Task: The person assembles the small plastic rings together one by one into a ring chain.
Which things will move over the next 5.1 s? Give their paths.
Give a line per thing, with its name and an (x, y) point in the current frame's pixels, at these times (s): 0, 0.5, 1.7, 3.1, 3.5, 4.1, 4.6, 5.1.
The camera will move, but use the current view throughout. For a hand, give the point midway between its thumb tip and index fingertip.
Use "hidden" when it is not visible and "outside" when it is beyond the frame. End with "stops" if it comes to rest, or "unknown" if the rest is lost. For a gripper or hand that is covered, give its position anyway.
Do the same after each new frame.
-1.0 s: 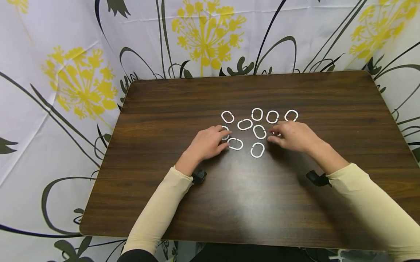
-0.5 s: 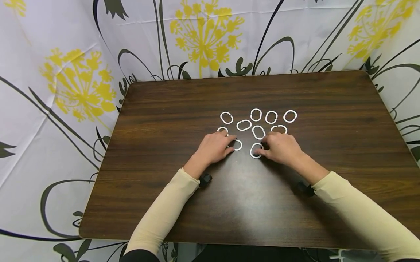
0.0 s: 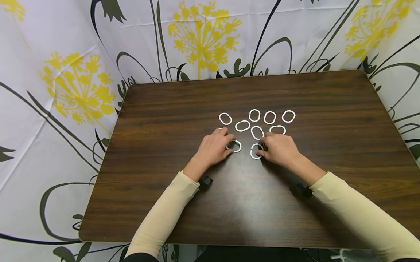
white plastic ring: (234, 146) (234, 149) (243, 139) (237, 137) (231, 133) (235, 130) stops
white plastic ring: (257, 151) (262, 155) (248, 138) (239, 127) (233, 124) stops
white plastic ring: (222, 134) (222, 134) (222, 134) (222, 134) (222, 134) (222, 134) (232, 152) (236, 156)
left hand: (225, 145) (225, 145) (231, 141) (226, 132) (220, 125) stops
right hand: (250, 149) (252, 148) (241, 132) (235, 124) (232, 129) (217, 150) (225, 158) (229, 157)

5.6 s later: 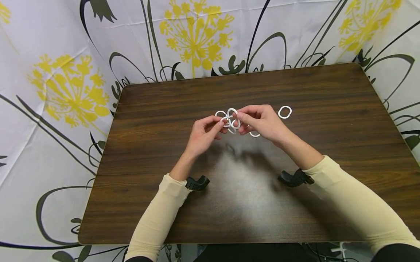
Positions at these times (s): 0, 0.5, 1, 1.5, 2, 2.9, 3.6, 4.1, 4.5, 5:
white plastic ring: (232, 129) (232, 130) (232, 130) (232, 135) (227, 136) (223, 134) (227, 136) (226, 137) (228, 138) (229, 140)
white plastic ring: (229, 122) (230, 123) (230, 123) (230, 127) (225, 128) (223, 127) (224, 128) (224, 130) (226, 131) (227, 132)
white plastic ring: (234, 119) (235, 119) (238, 113) (231, 115) (226, 116) (225, 117) (226, 117) (226, 118) (230, 120) (228, 121)
white plastic ring: (221, 116) (221, 116) (221, 116) (221, 116) (221, 116) (221, 116) (227, 111) (232, 107) (241, 98) (230, 115)
right hand: (227, 118) (228, 116) (232, 112) (228, 114) (224, 116) (216, 128) (219, 131) (226, 108) (236, 99) (223, 113)

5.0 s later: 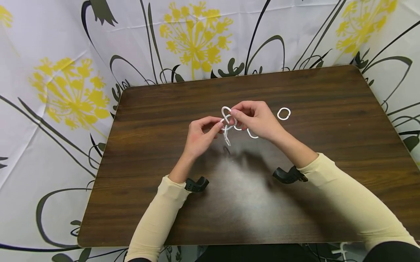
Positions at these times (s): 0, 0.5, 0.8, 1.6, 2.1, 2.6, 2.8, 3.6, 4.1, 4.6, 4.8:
white plastic ring: (253, 132) (253, 132) (253, 132) (253, 132) (253, 132) (253, 132) (255, 131) (256, 130) (255, 116) (243, 100) (236, 104)
right hand: (222, 114) (220, 119) (223, 117) (228, 112) (228, 114) (241, 129) (242, 133) (248, 134) (246, 121) (238, 103) (230, 106)

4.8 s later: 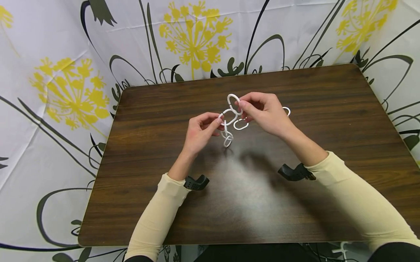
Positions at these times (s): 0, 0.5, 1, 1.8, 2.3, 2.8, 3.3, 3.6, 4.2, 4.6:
white plastic ring: (228, 117) (228, 119) (230, 121) (230, 120) (226, 122) (228, 124) (226, 126) (226, 128) stops
white plastic ring: (235, 104) (229, 113) (230, 115) (231, 106) (229, 109) (229, 112) (230, 115) (231, 117) stops
white plastic ring: (241, 124) (241, 124) (241, 124) (241, 124) (241, 124) (242, 124) (247, 129) (247, 118) (247, 97) (233, 109)
right hand: (230, 106) (221, 114) (223, 115) (228, 109) (228, 114) (237, 129) (240, 133) (239, 122) (241, 100) (228, 109)

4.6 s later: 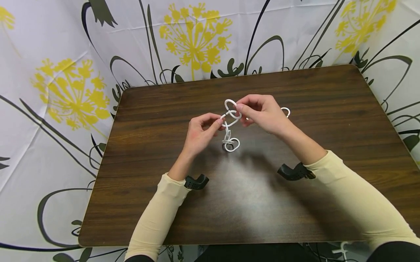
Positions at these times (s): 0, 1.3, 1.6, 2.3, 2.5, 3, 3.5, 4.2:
white plastic ring: (231, 119) (230, 121) (231, 120) (228, 124) (226, 125) (226, 128) stops
white plastic ring: (233, 109) (235, 108) (235, 106) (230, 113) (229, 115) (231, 116) stops
white plastic ring: (273, 128) (273, 128) (273, 128) (273, 128) (273, 128) (273, 128) (272, 127) (247, 105)
right hand: (228, 109) (229, 108) (231, 107) (231, 116) (246, 117) (264, 132) (265, 131) (241, 108)

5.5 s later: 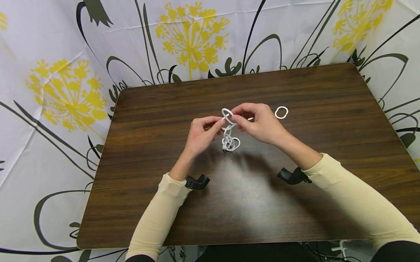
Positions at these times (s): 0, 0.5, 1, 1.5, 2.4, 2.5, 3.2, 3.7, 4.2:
white plastic ring: (229, 116) (230, 115) (235, 106) (231, 112) (230, 116) stops
white plastic ring: (282, 112) (282, 112) (282, 112) (282, 112) (282, 113) (282, 113) (283, 116) (280, 109) (257, 102)
right hand: (223, 118) (226, 116) (231, 110) (228, 116) (271, 110) (270, 112) (271, 121) (271, 111) (250, 104)

